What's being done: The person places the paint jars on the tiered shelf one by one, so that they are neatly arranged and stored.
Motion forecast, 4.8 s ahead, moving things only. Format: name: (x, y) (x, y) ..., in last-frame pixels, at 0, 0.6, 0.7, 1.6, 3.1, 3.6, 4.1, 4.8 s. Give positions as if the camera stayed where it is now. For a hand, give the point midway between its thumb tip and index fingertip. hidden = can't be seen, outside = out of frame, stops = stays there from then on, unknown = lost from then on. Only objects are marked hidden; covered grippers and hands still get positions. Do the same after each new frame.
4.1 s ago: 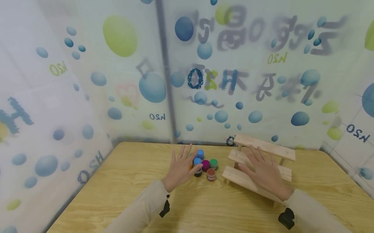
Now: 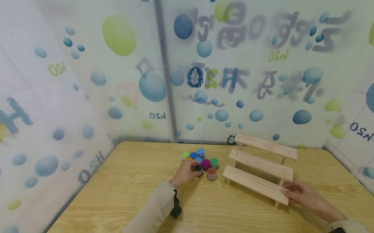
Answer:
black paint jar: (199, 170) (198, 171) (198, 171) (200, 166) (256, 154) (273, 148) (277, 146) (277, 147)
left hand: (198, 169) (197, 170) (197, 171) (199, 167) (256, 154) (274, 148) (278, 146) (276, 145)

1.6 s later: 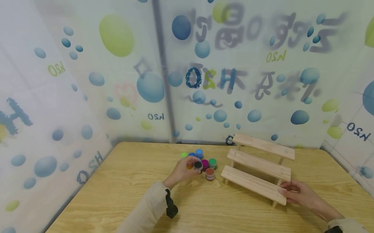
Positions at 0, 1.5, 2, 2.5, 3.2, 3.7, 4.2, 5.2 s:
black paint jar: (198, 166) (253, 155) (270, 149) (275, 147) (274, 148) (275, 147) stops
left hand: (197, 167) (254, 155) (271, 148) (276, 146) (274, 146) (274, 144) (277, 145) (244, 143)

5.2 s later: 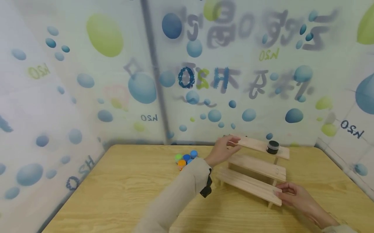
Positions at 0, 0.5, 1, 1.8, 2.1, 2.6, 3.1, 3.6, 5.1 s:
reddish-brown paint jar: (205, 175) (205, 175) (205, 175) (205, 178) (205, 179) (204, 179) (203, 177) (212, 177) (246, 144)
left hand: (238, 143) (206, 158) (202, 172) (204, 176) (203, 178) (204, 179) (203, 178) (212, 177) (247, 143)

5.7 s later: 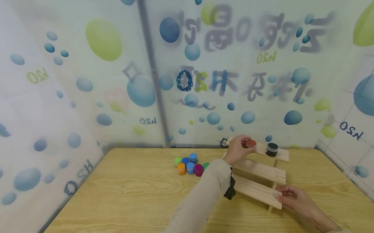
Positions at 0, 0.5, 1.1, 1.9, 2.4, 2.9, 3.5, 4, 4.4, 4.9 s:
left hand: (251, 144) (253, 143) (254, 142) (234, 139) (216, 151) (191, 152) (178, 159) (178, 166) stops

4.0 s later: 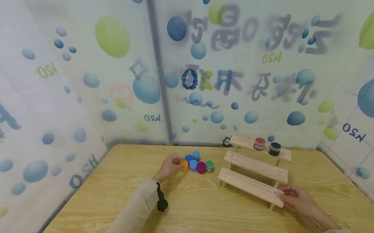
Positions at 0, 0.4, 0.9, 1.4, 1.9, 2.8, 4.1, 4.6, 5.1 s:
orange paint jar: (185, 166) (185, 166) (185, 168) (184, 170) (185, 171) (184, 165) (234, 154) (241, 141) (241, 140)
left hand: (182, 163) (182, 164) (182, 166) (182, 168) (183, 169) (183, 166) (235, 154) (241, 139) (240, 137)

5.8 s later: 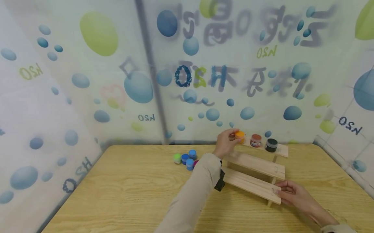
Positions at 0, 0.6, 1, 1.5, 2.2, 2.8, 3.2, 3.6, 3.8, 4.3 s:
left hand: (238, 135) (238, 135) (237, 134) (228, 144) (194, 157) (175, 153) (174, 154) (175, 156) (175, 157) (175, 159)

